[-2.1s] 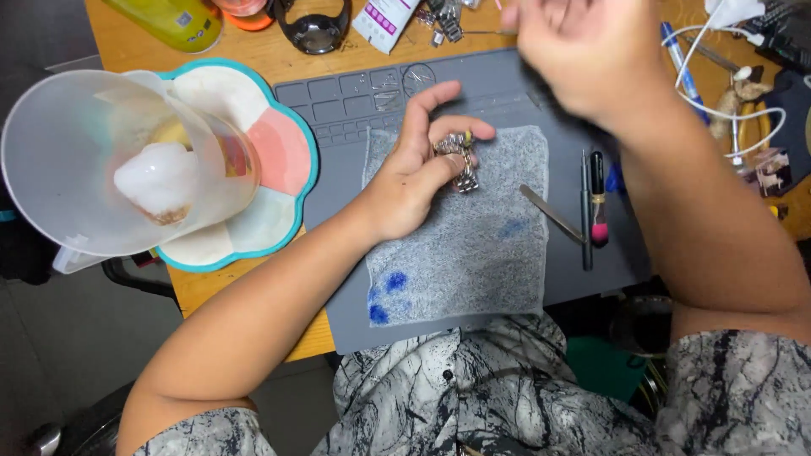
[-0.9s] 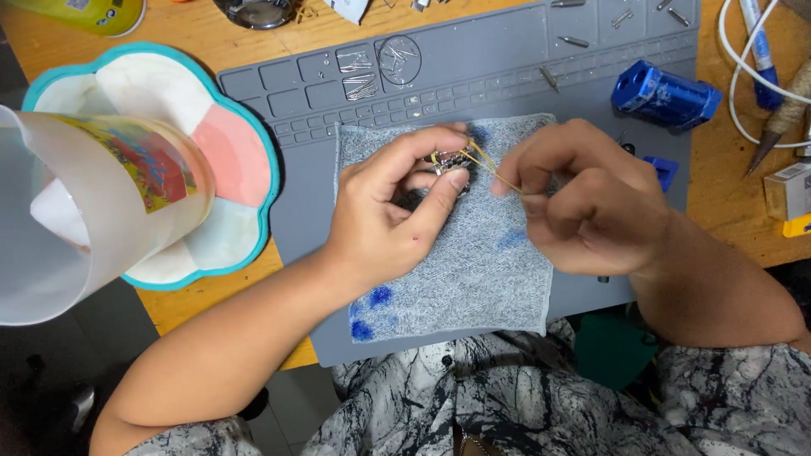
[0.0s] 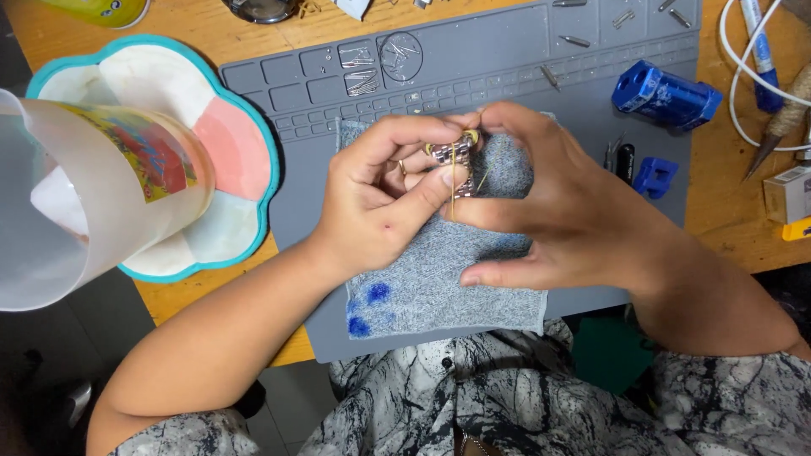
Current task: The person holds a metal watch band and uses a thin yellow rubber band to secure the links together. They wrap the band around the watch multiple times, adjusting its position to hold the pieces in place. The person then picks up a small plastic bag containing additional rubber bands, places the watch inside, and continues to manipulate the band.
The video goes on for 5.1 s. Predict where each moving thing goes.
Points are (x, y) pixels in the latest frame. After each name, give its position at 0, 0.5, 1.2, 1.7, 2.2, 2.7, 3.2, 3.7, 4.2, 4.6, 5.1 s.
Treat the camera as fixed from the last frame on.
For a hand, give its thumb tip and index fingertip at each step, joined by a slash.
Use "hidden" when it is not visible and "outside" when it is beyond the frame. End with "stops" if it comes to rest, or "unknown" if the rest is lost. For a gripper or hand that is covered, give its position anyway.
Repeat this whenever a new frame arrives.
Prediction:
silver metal-link wristwatch: (456, 155) (441, 134) (454, 150) (440, 143) (428, 155) (431, 159) (437, 174) (438, 197) (428, 199) (436, 207) (438, 223)
thin yellow rubber band: (454, 181) (461, 153) (442, 198) (476, 177) (469, 213) (468, 227) (463, 258) (458, 237) (452, 200) (474, 189) (471, 203)
left hand: (457, 176)/(453, 139) (432, 149)/(420, 108) (440, 156)/(436, 117) (441, 143)/(439, 104) (433, 146)/(430, 113) (435, 150)/(432, 115) (447, 164)/(449, 138) (448, 179)/(461, 161) (435, 174)/(467, 150) (436, 244)/(482, 176) (445, 252)/(470, 246)
right hand: (466, 273)/(458, 219) (463, 294)/(455, 226) (459, 321)/(434, 252) (514, 286)/(561, 275) (486, 368)/(520, 336) (464, 404)/(502, 366) (464, 389)/(502, 366) (519, 282)/(502, 277) (480, 300)/(446, 267) (484, 291)/(449, 248) (482, 287)/(465, 264)

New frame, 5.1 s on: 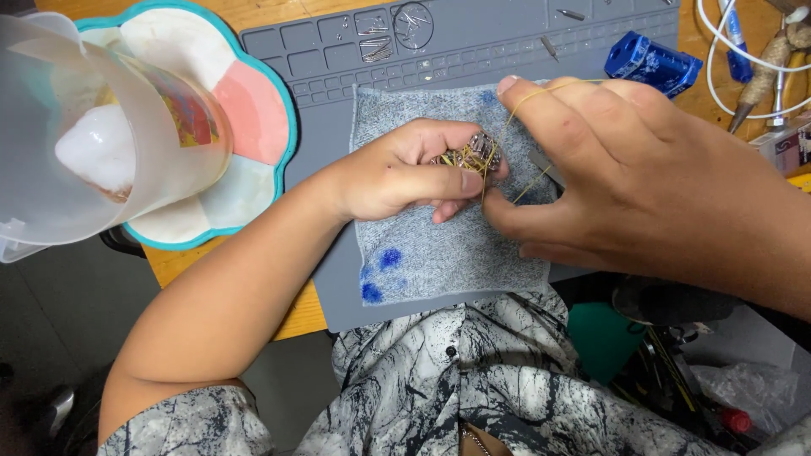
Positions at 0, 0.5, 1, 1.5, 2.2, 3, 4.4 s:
silver metal-link wristwatch: (471, 155) (476, 141) (478, 136) (483, 127) (496, 112) (493, 108) (478, 112)
thin yellow rubber band: (504, 130) (503, 116) (495, 123) (491, 122) (500, 113) (494, 121) (480, 106)
left hand: (479, 180)/(500, 178) (483, 161)/(513, 138) (486, 156)/(506, 128) (484, 145)/(484, 117) (473, 149)/(513, 68) (494, 142)/(489, 71) (494, 141)/(461, 107)
right hand: (516, 209)/(500, 187) (513, 243)/(502, 182) (506, 250)/(487, 190) (493, 232)/(493, 185) (482, 217)/(486, 160) (512, 243)/(484, 162) (541, 165)/(534, 143)

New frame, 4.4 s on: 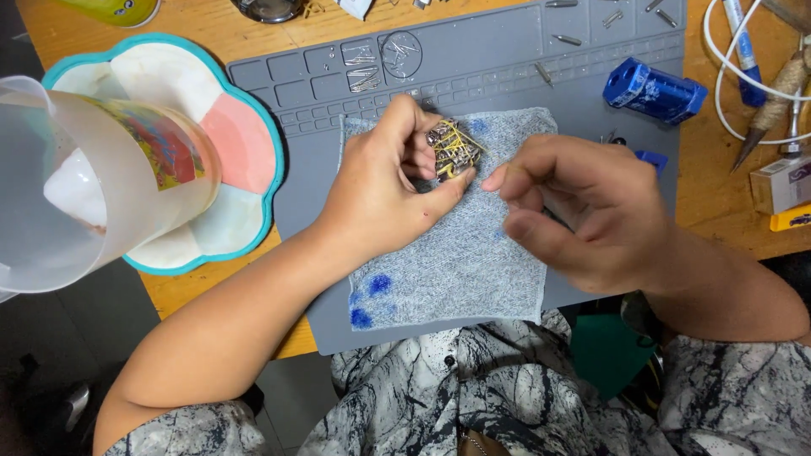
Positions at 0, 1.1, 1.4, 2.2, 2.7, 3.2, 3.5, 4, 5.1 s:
silver metal-link wristwatch: (454, 149) (454, 292) (462, 263) (486, 221) (488, 240) (491, 252) (496, 240) (496, 221) (494, 166)
thin yellow rubber band: (456, 144) (457, 293) (472, 269) (494, 226) (498, 236) (502, 252) (503, 245) (494, 222) (494, 166)
left hand: (471, 179)/(435, 146) (435, 324)/(435, 275) (452, 295)/(447, 255) (476, 257)/(490, 202) (485, 268)/(494, 217) (486, 283)/(504, 239) (494, 274)/(505, 234) (501, 259)/(504, 202) (495, 201)/(487, 147)
right hand: (511, 214)/(505, 189) (486, 337)/(527, 305) (528, 394)/(472, 305) (523, 349)/(489, 265) (521, 360)/(496, 277) (520, 368)/(497, 282) (515, 355)/(497, 275) (518, 292)/(500, 224) (632, 289)/(506, 179)

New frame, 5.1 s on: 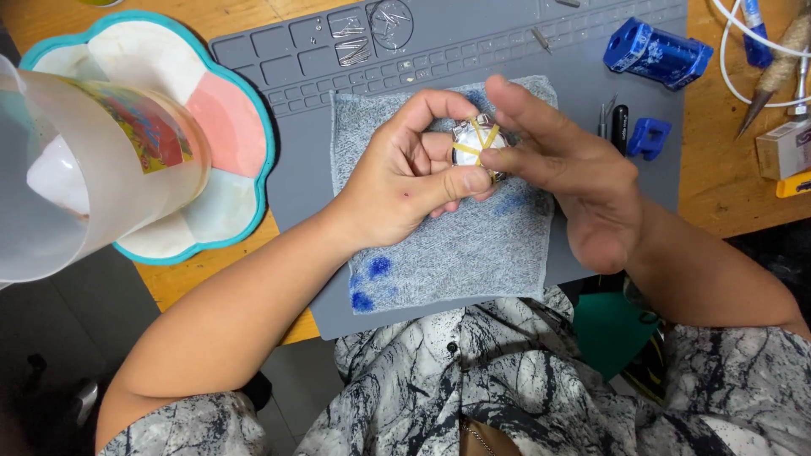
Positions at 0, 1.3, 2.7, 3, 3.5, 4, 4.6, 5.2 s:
silver metal-link wristwatch: (478, 143) (466, 120) (469, 140) (478, 167) (462, 163) (455, 137) (465, 121) outside
thin yellow rubber band: (478, 143) (467, 116) (472, 145) (478, 165) (464, 161) (454, 134) (465, 121) outside
left hand: (481, 180)/(471, 124) (477, 147)/(463, 107) (481, 181)/(455, 129) (473, 197)/(466, 181) (438, 192)/(457, 137) (445, 159)/(432, 45) (452, 149)/(458, 75) (474, 240)/(469, 212)
right hand: (617, 261)/(491, 157) (580, 241)/(474, 129) (496, 236)/(490, 153) (521, 185)/(522, 84) (512, 168)/(501, 102) (467, 146)/(484, 122) (481, 154)/(477, 84) outside

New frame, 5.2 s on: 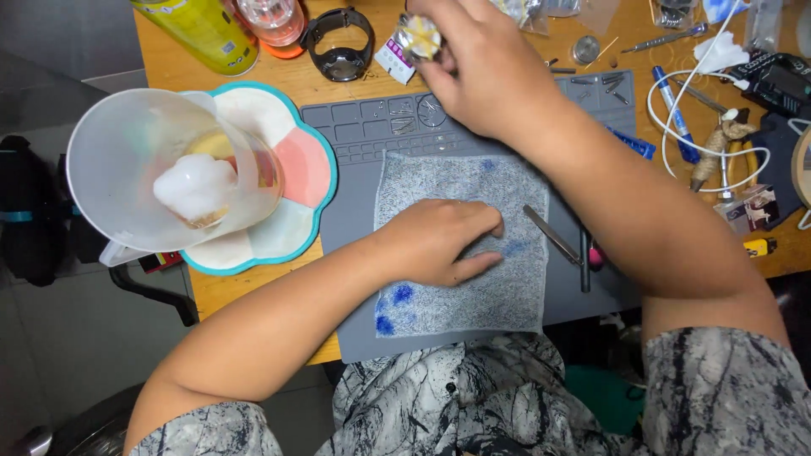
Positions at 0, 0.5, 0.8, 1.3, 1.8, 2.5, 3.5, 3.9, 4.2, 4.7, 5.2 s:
silver metal-link wristwatch: (419, 37) (368, 1) (375, 3) stops
thin yellow rubber band: (419, 37) (393, 16) (375, 2) stops
small rolled clear plastic bag: hidden hidden hidden hidden hidden outside (479, 141) (479, 122) (483, 125) (490, 143) (476, 155)
yellow rubber band tie: hidden hidden hidden hidden hidden hidden (473, 170) (473, 159) (476, 163) (482, 175) (485, 196)
flat metal tweezers: (551, 233) (551, 233) (551, 233) (551, 233) (551, 233) (551, 233) (580, 175) (580, 167) (580, 159) (580, 144) (580, 144)
left hand: (497, 259)/(493, 237) (502, 248)/(504, 224) (510, 226)/(507, 220) (515, 220)/(511, 212) (511, 215)/(505, 207) (507, 215)/(504, 204) (465, 162)/(481, 143) (475, 175)/(474, 123) (480, 192)/(467, 126) (465, 176)/(472, 149) (478, 164)/(488, 161)
right hand: (432, 62)/(416, 17) (391, 19)/outside (538, 108)/(543, 28) unknown

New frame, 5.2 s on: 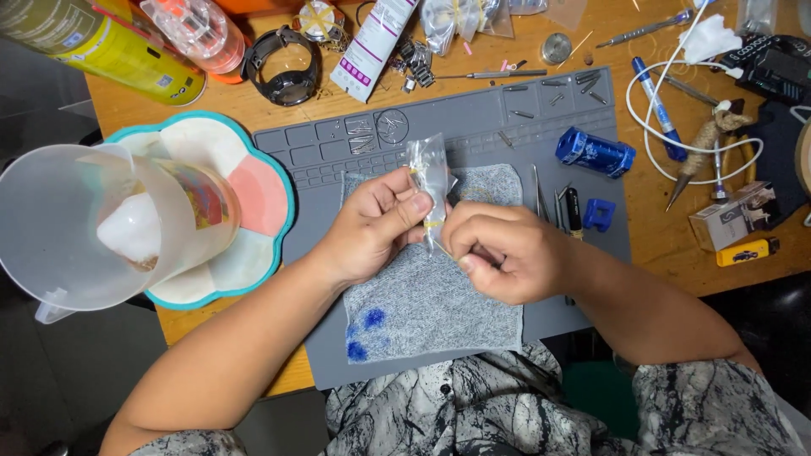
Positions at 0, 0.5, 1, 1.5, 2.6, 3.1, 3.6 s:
small rolled clear plastic bag: (430, 185) (416, 176) (394, 161) (411, 173) (426, 186) (412, 176) (387, 160)
yellow rubber band tie: (437, 232) (426, 214) (413, 187) (428, 202) (440, 215) (437, 218) (423, 201)
left hand: (430, 195)/(444, 189) (421, 183)/(419, 171) (385, 160)/(405, 166) (404, 184)/(431, 156) (422, 199)/(431, 149) (413, 191)/(415, 152) (389, 166)/(388, 152)
right hand: (459, 254)/(459, 262) (441, 269)/(438, 262) (445, 234)/(448, 225) (469, 211)/(448, 200) (461, 204)/(444, 203) (462, 233)/(465, 241) (435, 249)/(434, 222)

